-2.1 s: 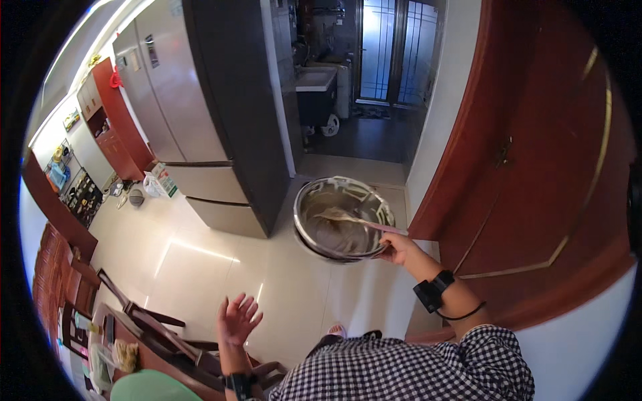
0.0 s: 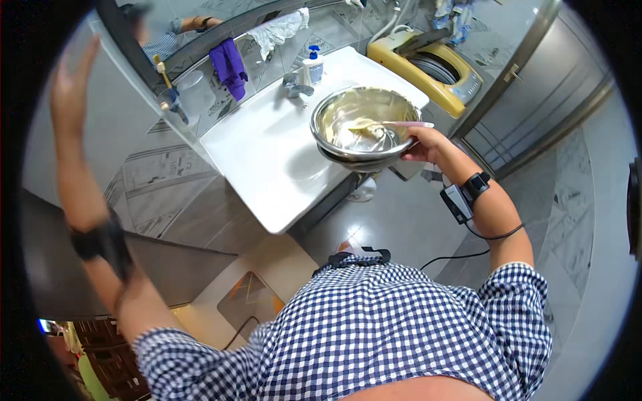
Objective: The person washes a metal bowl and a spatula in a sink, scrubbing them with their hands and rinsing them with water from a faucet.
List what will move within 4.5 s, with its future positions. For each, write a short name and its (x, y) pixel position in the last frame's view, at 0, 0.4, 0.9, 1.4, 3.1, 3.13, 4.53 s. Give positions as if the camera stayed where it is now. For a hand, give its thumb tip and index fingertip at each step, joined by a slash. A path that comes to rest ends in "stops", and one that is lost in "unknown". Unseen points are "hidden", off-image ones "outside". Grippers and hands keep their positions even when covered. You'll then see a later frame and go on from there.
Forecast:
steel mixing bowl: (365, 123) (342, 92) (341, 82) stops
steel mixing bowl: (359, 160) (347, 133) (348, 126) (357, 127) hidden hidden hidden
pink-handled spatula: (389, 124) (361, 98) (349, 94) (348, 96) hidden hidden (340, 79)
chrome faucet lever: (290, 80) (290, 80) (284, 57) (291, 41) stops
left hand: (93, 40)/(80, 44) (231, 95)/(260, 100) (241, 79)/(269, 82) (258, 82)/(279, 80) (294, 106)/(297, 108) (290, 107)/(294, 109) (339, 86)/(332, 86)
right hand: (403, 132)/(394, 126) (370, 104)/(361, 100) (364, 98)/(352, 96) (364, 91)/(357, 85) (323, 98)/(330, 101) (326, 96)/(334, 99) (348, 73)/(356, 73)

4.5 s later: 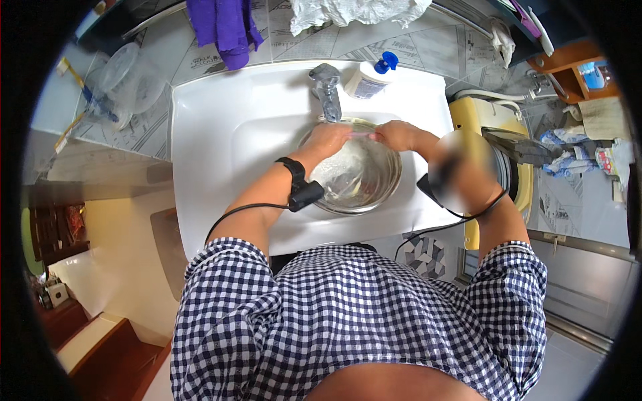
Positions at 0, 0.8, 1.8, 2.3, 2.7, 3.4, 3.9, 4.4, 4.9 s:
pink-handled spatula: (359, 135) hidden hidden (362, 138) (362, 136) (383, 145) (370, 148) (350, 138) (277, 135)
left hand: (352, 142)/(347, 135) (320, 146)/(321, 137) (306, 142)/(303, 137) (347, 141)/(344, 139) (318, 126)/(320, 126) (325, 140)/(311, 132) (322, 141)/(311, 129) (335, 146)/(328, 140) (262, 153)/(255, 149)
right hand: (371, 139)/(381, 139) (345, 136)/(350, 138) (347, 142)/(347, 138) (376, 143)/(388, 145) (387, 140)/(397, 160) (409, 146)/(415, 151) (401, 155)/(402, 149) (353, 141)/(357, 138) (349, 130)/(349, 125)

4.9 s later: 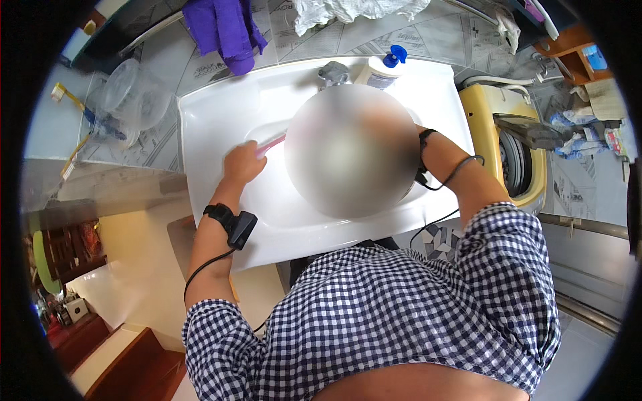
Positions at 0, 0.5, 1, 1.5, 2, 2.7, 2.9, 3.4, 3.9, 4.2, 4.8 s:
steel mixing bowl: (356, 160) (356, 160) (356, 160) (356, 160) (356, 159) (314, 161) (309, 165) (314, 157) (292, 156) (300, 158) (301, 191)
pink-handled spatula: (278, 139) (347, 136) (408, 138) (437, 125) (431, 127) (434, 138) stops
left hand: (265, 157)/(258, 153) (338, 137)/(336, 134) (333, 141)/(330, 147) (293, 151)/(293, 160) (299, 151)/(298, 158) (281, 138)/(283, 131) (271, 136)/(275, 133) (271, 141)/(272, 141) (232, 142)/(236, 139) (239, 141)/(244, 138) (239, 129)/(251, 140)
right hand: (352, 125)/(352, 120) (389, 135)/(386, 126) (427, 142)/(437, 155) (450, 155)/(457, 162) (438, 150)/(450, 146) (336, 192)/(324, 192) (312, 198)/(303, 199) (292, 206)/(293, 207) (313, 174)/(304, 161) (315, 166)/(324, 146) (299, 145)/(306, 143)

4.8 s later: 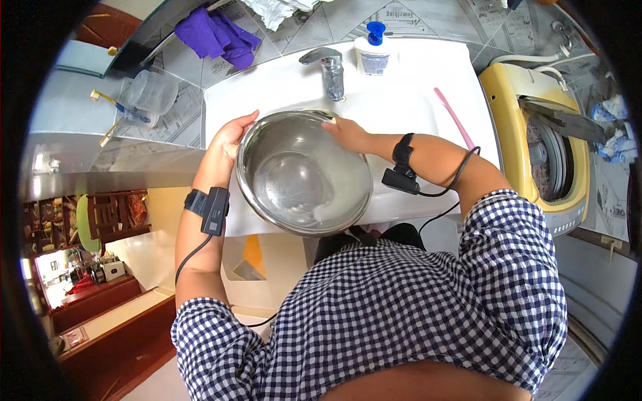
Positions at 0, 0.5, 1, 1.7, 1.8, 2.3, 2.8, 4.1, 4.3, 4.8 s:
steel mixing bowl: (304, 172) (302, 162) (286, 143) (296, 128) (287, 128) (289, 157) (303, 165) (288, 141) (285, 132) (285, 143)
left hand: (258, 114)/(269, 124) (248, 154)/(255, 153) (259, 138)/(258, 130) (262, 129)/(258, 130) (262, 129)/(257, 142) (242, 153)/(237, 152) (253, 130)/(260, 135) (252, 143)/(243, 122) (250, 130)/(236, 105) (249, 127)/(245, 105)
right hand: (322, 128)/(332, 127) (340, 130)/(336, 144) (317, 163)/(315, 147) (309, 167)/(304, 163) (294, 187)/(290, 188) (318, 145)/(324, 114) (335, 149)/(339, 139) (318, 149)/(321, 130) (310, 184)/(300, 183) (321, 171)/(307, 161)

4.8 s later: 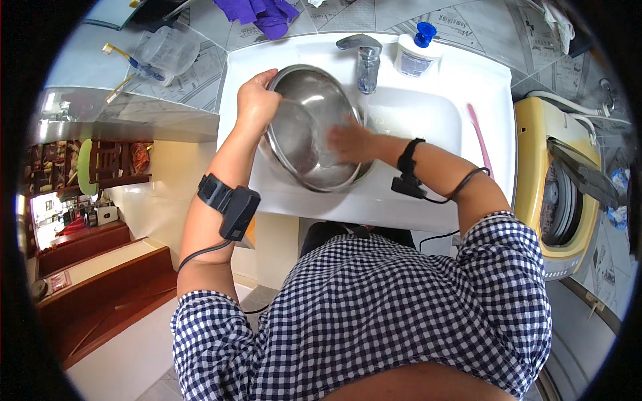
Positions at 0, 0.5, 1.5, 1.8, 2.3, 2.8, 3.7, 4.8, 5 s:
steel mixing bowl: (313, 127) (312, 120) (323, 140) (327, 150) (328, 155) (331, 156) (356, 148) (411, 130) (415, 140)
left hand: (275, 97)/(275, 72) (279, 88)/(281, 63) (279, 102)/(297, 88) (282, 114)/(303, 101) (286, 112)/(305, 102) (292, 115)/(312, 108) (315, 117)/(332, 101) (386, 153)/(399, 138) (401, 172)/(413, 154)
right hand: (344, 159)/(330, 145) (341, 133)/(333, 120) (353, 188)/(344, 189) (373, 156)/(363, 140) (366, 176)/(356, 169) (354, 145)/(357, 121) (412, 116)/(406, 126) (442, 90)/(443, 116) (449, 80)/(450, 105)

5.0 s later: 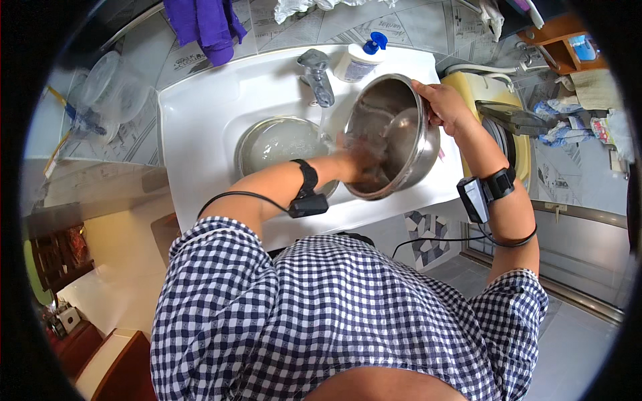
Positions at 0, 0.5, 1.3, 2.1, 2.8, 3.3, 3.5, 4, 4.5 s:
steel mixing bowl: (390, 136) (356, 155) (248, 143) (370, 157) (347, 140) (353, 136) (359, 137) (361, 142) (357, 151)
left hand: (368, 169)/(371, 149) (303, 129)/(308, 131) (253, 178)/(252, 184) (249, 153)/(264, 150) (297, 116)/(312, 122) (297, 119)/(304, 124) (313, 108)/(322, 116) (366, 151)/(369, 134) (351, 137)/(347, 122)
right hand: (410, 77)/(414, 98) (398, 110)/(388, 118) (301, 91)/(275, 116) (432, 123)/(409, 125) (389, 143)/(374, 144) (392, 131)/(379, 137) (396, 141)/(384, 147) (407, 152)/(393, 154) (411, 152)/(395, 152)

